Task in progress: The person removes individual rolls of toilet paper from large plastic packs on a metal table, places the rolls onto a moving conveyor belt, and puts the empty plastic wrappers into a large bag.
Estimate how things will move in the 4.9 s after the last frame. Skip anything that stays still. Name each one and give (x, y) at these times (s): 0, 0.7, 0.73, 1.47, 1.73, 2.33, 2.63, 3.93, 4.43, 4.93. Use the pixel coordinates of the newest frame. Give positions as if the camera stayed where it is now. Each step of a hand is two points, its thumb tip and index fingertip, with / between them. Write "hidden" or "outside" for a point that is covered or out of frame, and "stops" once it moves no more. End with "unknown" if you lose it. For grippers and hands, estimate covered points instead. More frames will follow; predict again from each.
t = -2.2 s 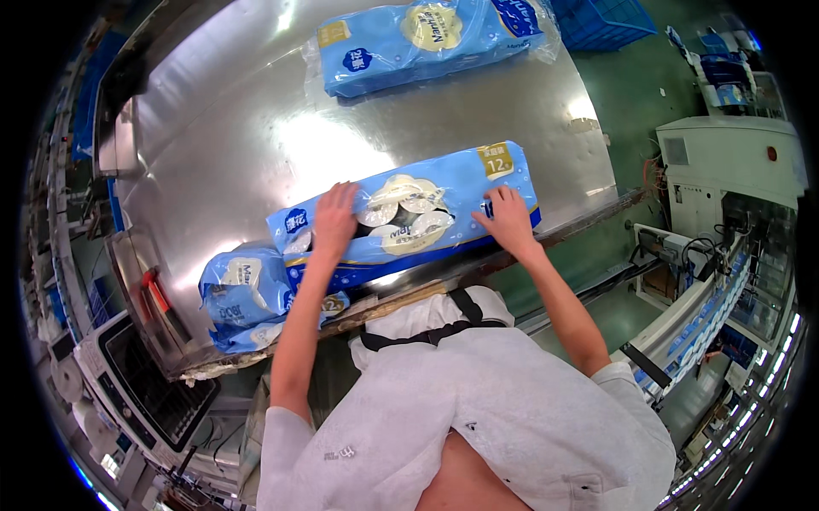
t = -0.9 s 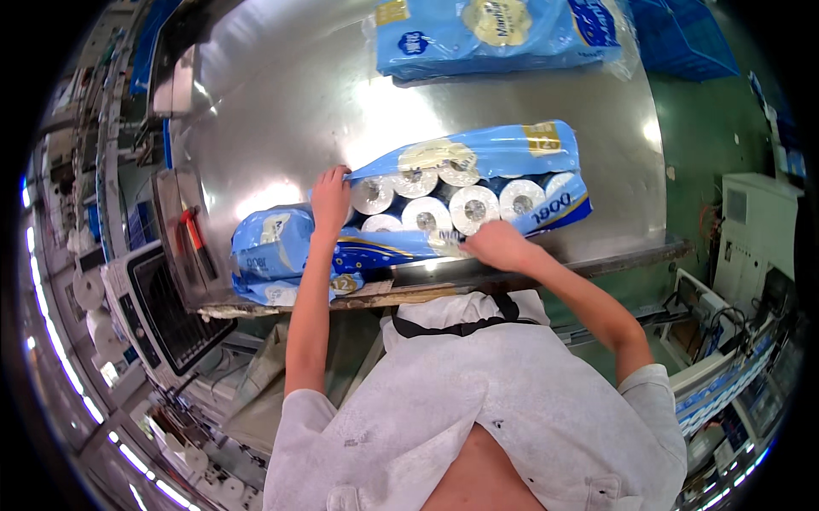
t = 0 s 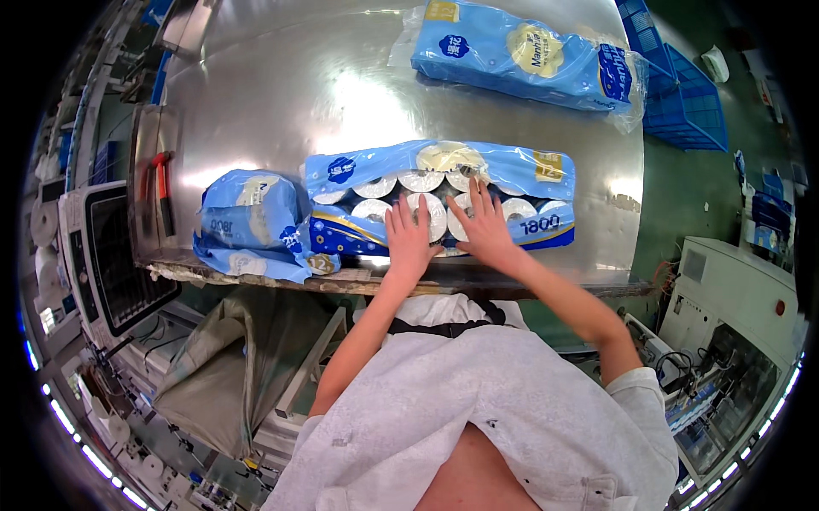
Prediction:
blue-wrapped toilet paper roll: (422, 217) (368, 210) (370, 209) (452, 254) (448, 272) (366, 202) (350, 196) stops
blue-wrapped toilet paper roll: (468, 216) (531, 188) (543, 189) (564, 194) (564, 194) (548, 187) (522, 202) (439, 277) (428, 275) (431, 312)
left hand: (437, 244)/(420, 194) (340, 229)/(342, 195) (329, 229)/(341, 199) (444, 302)/(418, 190) (445, 305)/(433, 221) (384, 233)/(330, 191) (363, 232)/(306, 185) (445, 329)/(406, 243) (416, 310)/(391, 211) (376, 256)/(390, 201)
right hand: (466, 237)/(448, 197) (528, 212)/(547, 162) (533, 210)/(549, 162) (457, 306)/(496, 189) (459, 318)/(479, 206) (529, 207)/(564, 161) (510, 230)/(541, 169) (449, 335)/(474, 229) (427, 318)/(441, 250) (395, 321)/(460, 289)

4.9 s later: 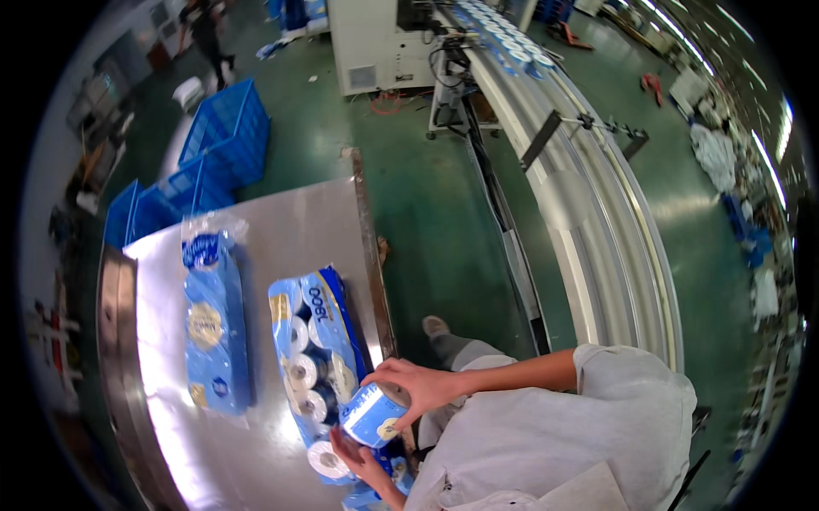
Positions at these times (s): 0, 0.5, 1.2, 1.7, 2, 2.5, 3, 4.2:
torn blue toilet paper multipack: (320, 364) (320, 364) (320, 364) (320, 364) (320, 364) (327, 385) stops
blue-wrapped toilet paper roll: (330, 459) (329, 448) (593, 240) (645, 229) (625, 226) hidden hidden hidden
blue-wrapped toilet paper roll: (374, 414) (613, 192) (609, 162) (609, 162) hidden hidden hidden hidden
blue-wrapped toilet paper roll: (302, 373) (302, 373) (302, 373) (302, 373) (302, 373) (302, 373) (304, 371) (309, 425)
blue-wrapped toilet paper roll: (312, 405) (312, 405) (312, 405) (312, 405) (312, 405) (312, 405) (311, 403) (346, 484)
left hand: (362, 444)/(329, 431) (337, 447)/(293, 443) (595, 239)/(569, 218) (535, 266)/(523, 253) (332, 370)/(311, 379) (338, 391)/(328, 388) (333, 394)/(295, 397) (367, 456)/(328, 475)
right hand: (403, 430)/(366, 383) (604, 207)/(632, 183) (612, 253)/(614, 217) (641, 224)/(652, 210) (633, 214)/(642, 202) (352, 355)/(336, 353) (330, 367)/(294, 374) (318, 410)/(276, 387)

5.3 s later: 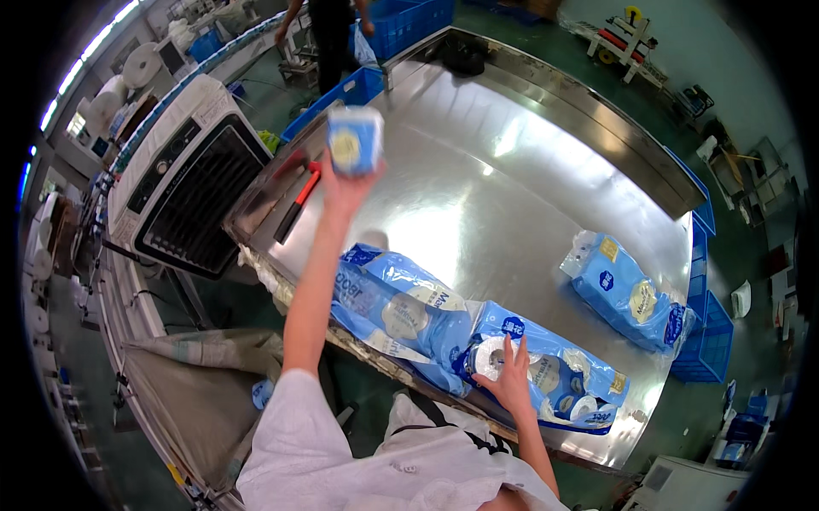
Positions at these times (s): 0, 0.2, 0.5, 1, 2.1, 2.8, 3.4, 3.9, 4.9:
blue-wrapped toilet paper roll: (354, 141) (345, 62) hidden hidden hidden hidden hidden hidden hidden
blue-wrapped toilet paper roll: (491, 359) (494, 360) (498, 357) (510, 388) (499, 399) (498, 396) (383, 96) hidden hidden
left hand: (326, 149)/(352, 141) (367, 93)/(374, 87) (468, 369)/(496, 322) (477, 432)/(509, 343) (490, 418)/(480, 353) (483, 398)/(489, 360) (359, 122)/(369, 114) (507, 423)/(517, 410) (544, 390)/(539, 388)
right hand: (475, 379)/(511, 336) (475, 378)/(513, 333) (487, 386)/(530, 342) (476, 422)/(544, 362) (482, 429)/(519, 382) (526, 400)/(503, 383) (507, 403)/(500, 384) (557, 411)/(571, 400) (597, 426)/(587, 401)

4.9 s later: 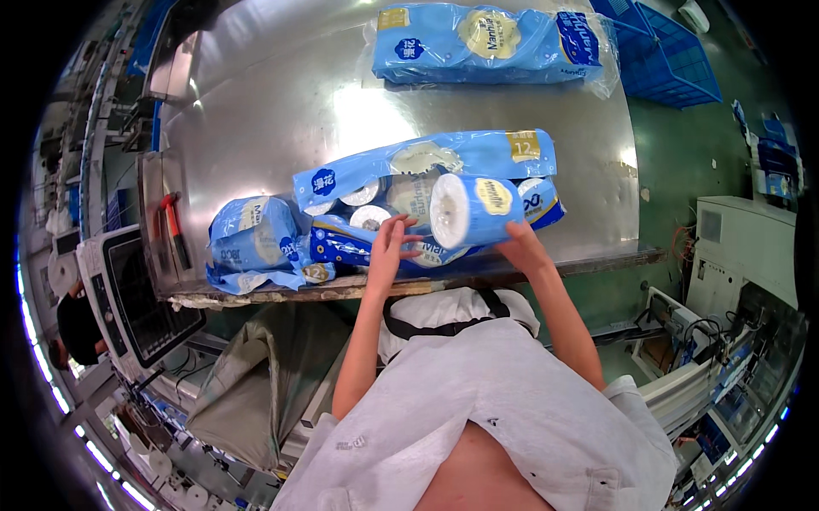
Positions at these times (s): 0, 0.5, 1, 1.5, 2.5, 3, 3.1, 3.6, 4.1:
blue-wrapped toilet paper roll: (476, 211) (517, 222) (602, 193) (472, 221) (580, 226) stops
blue-wrapped toilet paper roll: hidden hidden (489, 180) (489, 180) (489, 180) (489, 180) (483, 171) (475, 158) (458, 166)
left hand: (399, 221)/(408, 216) (460, 254)/(469, 225) (493, 260)/(488, 240) (472, 268)/(442, 187) (463, 252)/(464, 247) (456, 219)/(459, 208) (447, 188)/(448, 163) (424, 190)/(413, 164) (426, 216)/(411, 194)
right hand: (503, 223)/(488, 191) (512, 212)/(480, 217) (596, 219)/(644, 184) (493, 297)/(534, 212) (589, 197)/(598, 202) (494, 198)/(501, 187) (493, 193)/(501, 174) (468, 183)/(475, 132) (466, 189)/(488, 131)

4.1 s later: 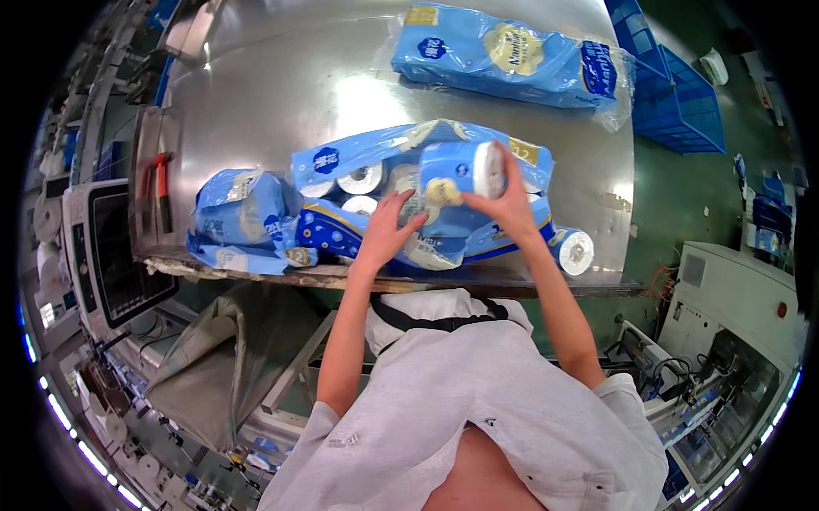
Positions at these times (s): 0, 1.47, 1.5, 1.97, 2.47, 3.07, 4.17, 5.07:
blue-wrapped toilet paper roll: (462, 172) (580, 173) stops
blue-wrapped toilet paper roll: (360, 207) (465, 203) (470, 204) (455, 229) (458, 237) (459, 231) (609, 241) (611, 248)
blue-wrapped toilet paper roll: hidden hidden hidden hidden hidden hidden (321, 221) (403, 245)
left hand: (418, 217)/(407, 193) (451, 286)/(389, 187) (458, 286)/(398, 188) (460, 263)/(420, 187) (442, 251)/(424, 206) (415, 227)/(410, 206) (345, 231)/(301, 205) (374, 256)/(366, 205)
right hand: (465, 196)/(496, 144) (514, 211)/(450, 202) (515, 209)/(447, 205) (500, 215)/(488, 179) (480, 271)/(494, 189) (512, 217)/(486, 188) (610, 241)/(630, 230) (421, 283)/(438, 186)

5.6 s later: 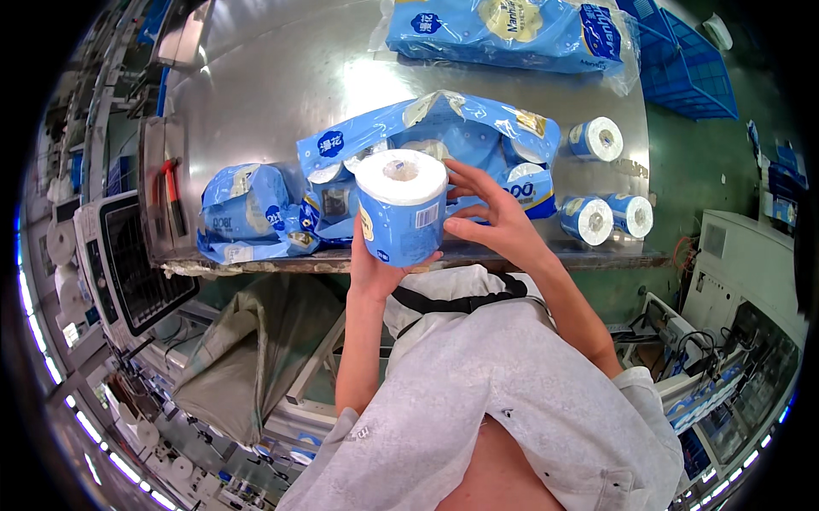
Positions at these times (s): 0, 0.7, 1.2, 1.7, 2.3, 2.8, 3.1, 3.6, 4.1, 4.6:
torn blue toilet paper multipack: (433, 153) (433, 153) (433, 153) (433, 153) (433, 153) (433, 153) (433, 153) (433, 153) (434, 169) (434, 174)
blue-wrapped toilet paper roll: (595, 139) (595, 139) (595, 139) (595, 139) (597, 137) (618, 146) (501, 126) (82, 156) hidden hidden
blue-wrapped toilet paper roll: (401, 206) (441, 215) (433, 225) (444, 233) (449, 264) (185, 119) (63, 168) hidden hidden hidden
left hand: (356, 211)/(400, 193) (397, 229)/(401, 184) (441, 271)/(401, 196) (456, 275)/(397, 198) (442, 262)/(422, 223) (157, 143)/(183, 115) (90, 173)/(91, 147) (242, 253)/(250, 244) (285, 189)/(293, 179) (349, 206)/(331, 192)
right hand: (451, 227)/(449, 162) (470, 257)/(465, 158) (467, 260)/(463, 161) (473, 266)/(452, 164) (593, 143)/(618, 116) (605, 144)/(642, 130) (501, 146)/(541, 111) (109, 110)/(119, 88) (399, 226)/(402, 211) (387, 186)/(402, 143)

